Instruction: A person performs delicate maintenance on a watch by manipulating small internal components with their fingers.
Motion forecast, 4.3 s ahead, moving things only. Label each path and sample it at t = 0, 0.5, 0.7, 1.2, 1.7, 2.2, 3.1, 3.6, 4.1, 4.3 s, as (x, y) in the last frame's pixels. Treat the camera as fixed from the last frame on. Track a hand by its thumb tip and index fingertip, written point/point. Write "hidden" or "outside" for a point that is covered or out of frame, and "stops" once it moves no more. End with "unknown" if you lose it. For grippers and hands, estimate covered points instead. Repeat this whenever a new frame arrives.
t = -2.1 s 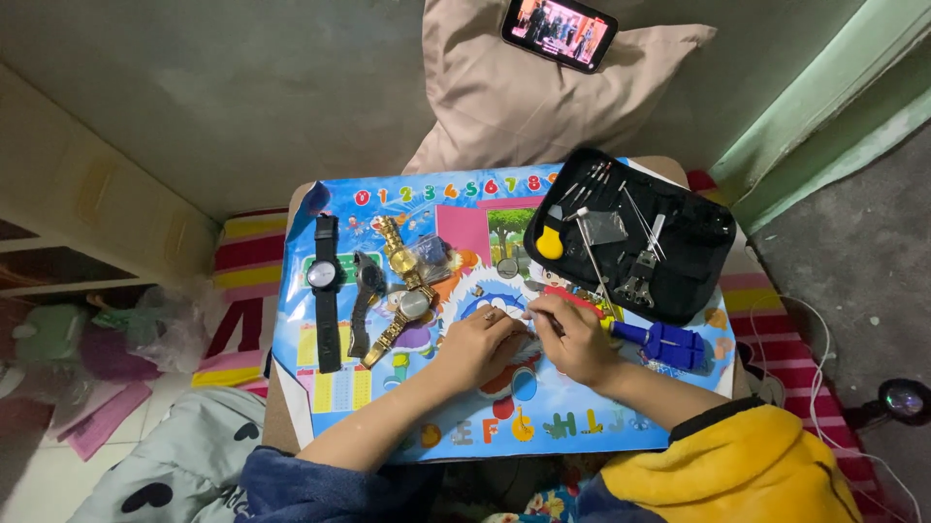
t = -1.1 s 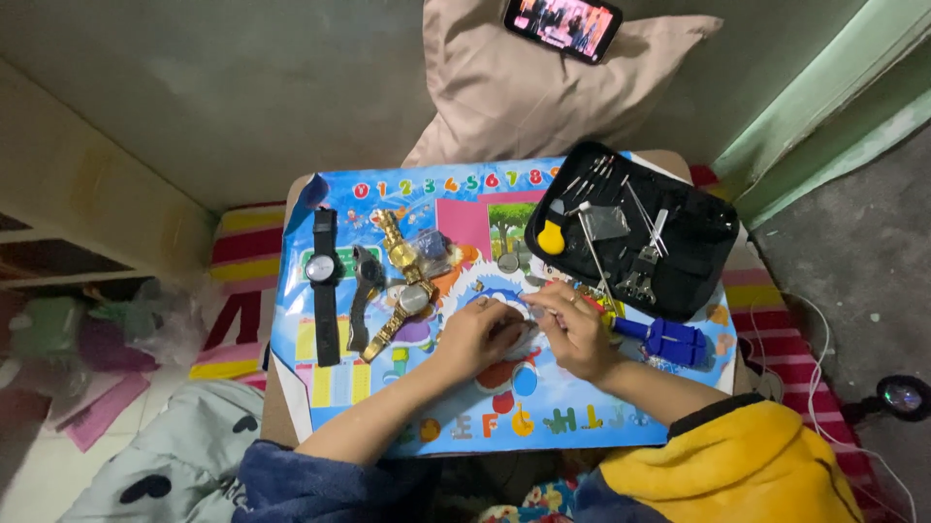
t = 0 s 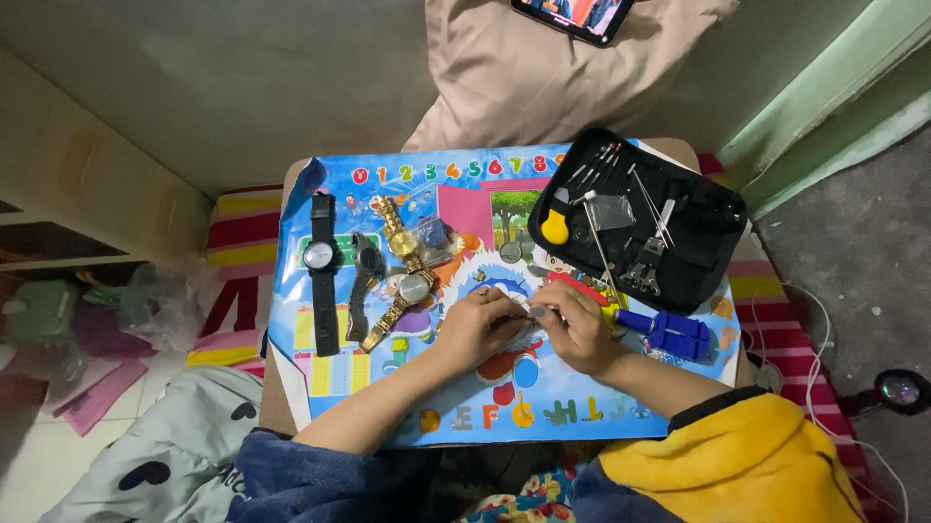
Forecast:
small metal watch component: (528, 315) (525, 314) (525, 313) (522, 314) (522, 314) (526, 310) (522, 314) (517, 311) (511, 308) (510, 306)
right hand: (538, 306)/(528, 310) (529, 309)/(524, 313) (530, 309)/(523, 314) (525, 310)/(517, 310) (525, 310)/(516, 308) (532, 303)/(519, 308) (526, 304)/(519, 309) (522, 305)/(518, 313) stops

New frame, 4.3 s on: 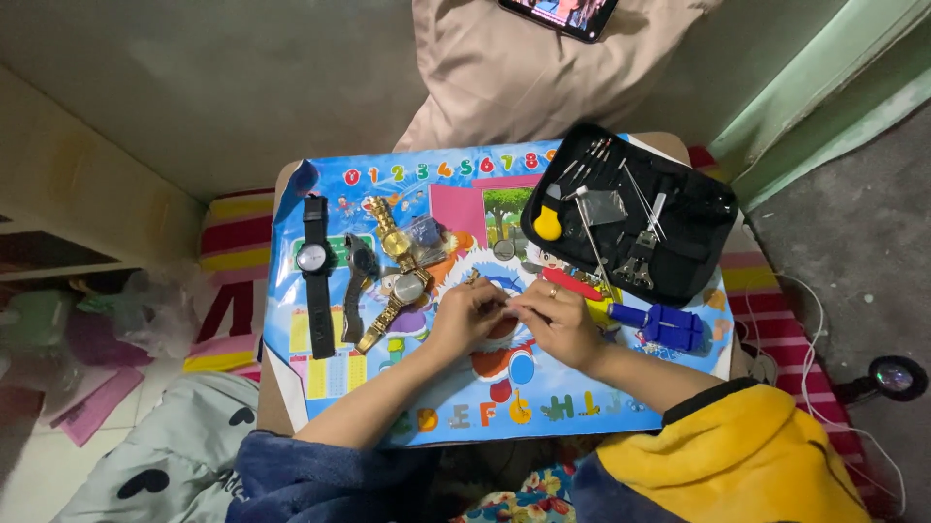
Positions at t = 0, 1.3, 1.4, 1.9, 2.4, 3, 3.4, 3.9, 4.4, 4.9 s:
small metal watch component: (505, 304) (505, 308) (504, 308) (517, 308) (514, 299) (517, 295) (511, 285) (508, 285) stops
left hand: (509, 312)/(511, 304) (508, 311)/(508, 309) (506, 308)/(505, 310) (517, 306)/(514, 302) (512, 292)/(506, 284) (516, 299)/(508, 290) (503, 284)/(498, 278) (505, 287)/(502, 282) (505, 286)/(504, 281) (510, 292)/(512, 285)
right hand: (512, 305)/(506, 310) (511, 304)/(507, 307) (511, 304)/(509, 308) (539, 299)/(533, 309) (507, 313)/(518, 304) (517, 305)/(519, 306) (523, 295)/(523, 301) (539, 278)/(542, 282) (524, 286)/(522, 287) (512, 306)/(512, 288)

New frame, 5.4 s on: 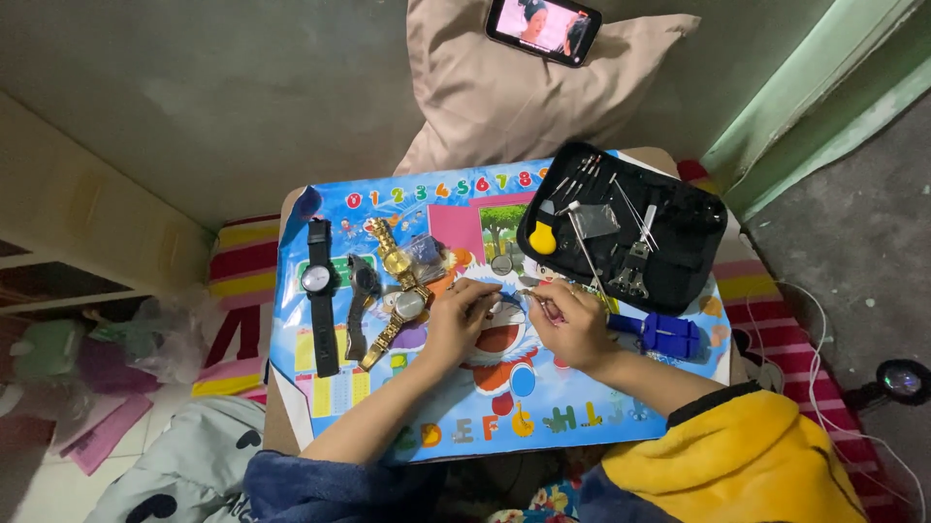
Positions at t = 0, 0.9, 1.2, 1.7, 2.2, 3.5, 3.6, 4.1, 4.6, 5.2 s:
small metal watch component: (499, 295) hidden hidden hidden (523, 303) (524, 319) (524, 321) (516, 316) stops
left hand: (496, 295)/(501, 289) (493, 301)/(507, 287) (515, 320)/(520, 303) (531, 326)/(521, 299) (516, 318)/(523, 290) (524, 332)/(527, 323) (523, 334)/(528, 325) (525, 333)/(524, 328) (522, 333)/(519, 329) (523, 331)/(514, 332)
right hand: (531, 299)/(533, 297) (539, 292)/(536, 291) (540, 288)/(538, 286) (535, 292)/(535, 291) (533, 296)/(532, 295) (527, 299)/(519, 292) (531, 294)/(516, 286) (525, 301)/(509, 293) (517, 312)/(509, 307) (513, 315)/(509, 313)

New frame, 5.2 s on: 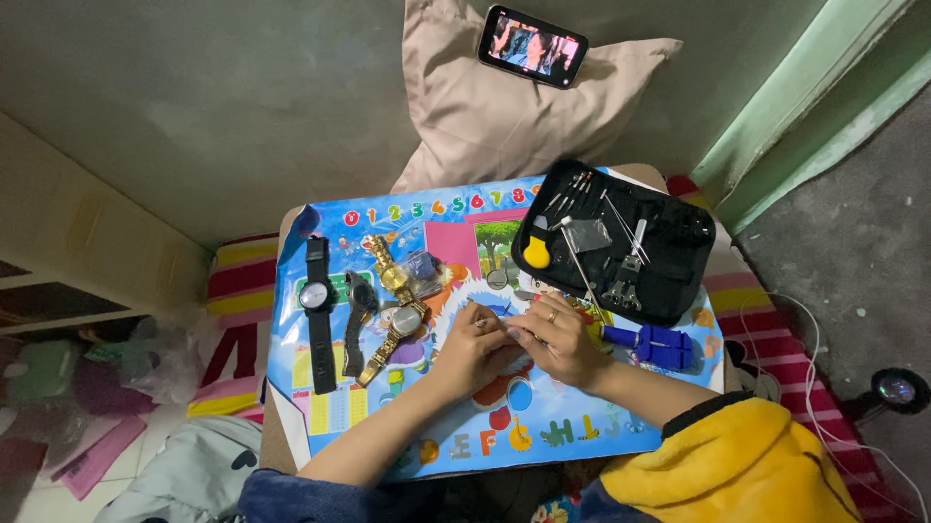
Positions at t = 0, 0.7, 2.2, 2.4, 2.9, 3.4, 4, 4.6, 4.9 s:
left hand: (521, 345)/(512, 346) (515, 343)/(512, 342) (514, 342)/(509, 336) (514, 341)/(508, 335) (518, 333)/(517, 331) (514, 335)/(511, 332) (503, 335)/(507, 336) stops
right hand: (511, 328)/(506, 327) (511, 328)/(507, 328) (514, 324)/(513, 332) (515, 325)/(512, 331) (519, 317)/(515, 327) (513, 319)/(511, 328) (500, 341)/(499, 346) stops

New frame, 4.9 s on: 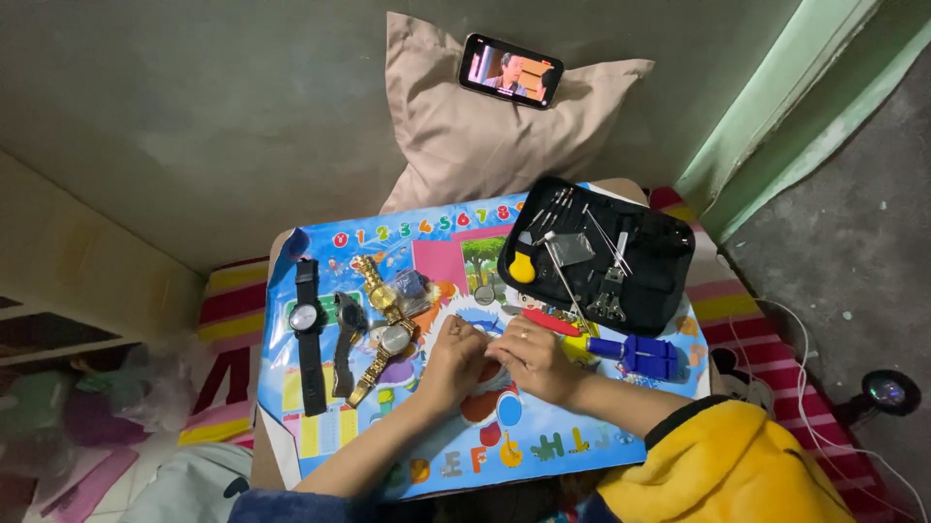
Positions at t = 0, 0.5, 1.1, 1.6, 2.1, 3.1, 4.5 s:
small metal watch component: (487, 344) (490, 341) (486, 328) (466, 320) (467, 319) (470, 322) (498, 338)
left hand: (492, 344)/(494, 353) (495, 344)/(493, 348) (485, 326)/(482, 322) (473, 318)/(468, 314) (472, 319)/(469, 315) (479, 321)/(474, 317) (498, 343)/(496, 335)
right hand: (485, 351)/(488, 357) (487, 345)/(487, 350) (520, 346)/(513, 347) (514, 368)/(530, 372) (509, 361)/(519, 358) (497, 357)/(511, 353) (512, 339)/(503, 338)

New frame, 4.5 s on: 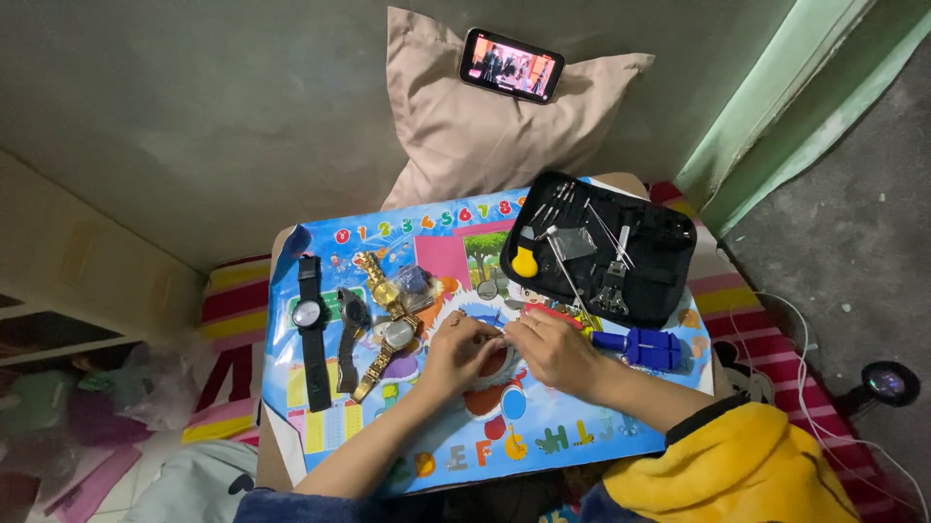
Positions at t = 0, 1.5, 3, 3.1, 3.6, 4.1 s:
left hand: (500, 340)/(498, 333) (495, 333)/(499, 326) (487, 324)/(487, 317) (489, 328)/(488, 321) stops
right hand: (514, 336)/(505, 335) (505, 338)/(505, 336) (487, 385)/(477, 376) (490, 384)/(479, 372) (490, 376)/(474, 364) (489, 378)/(472, 365)

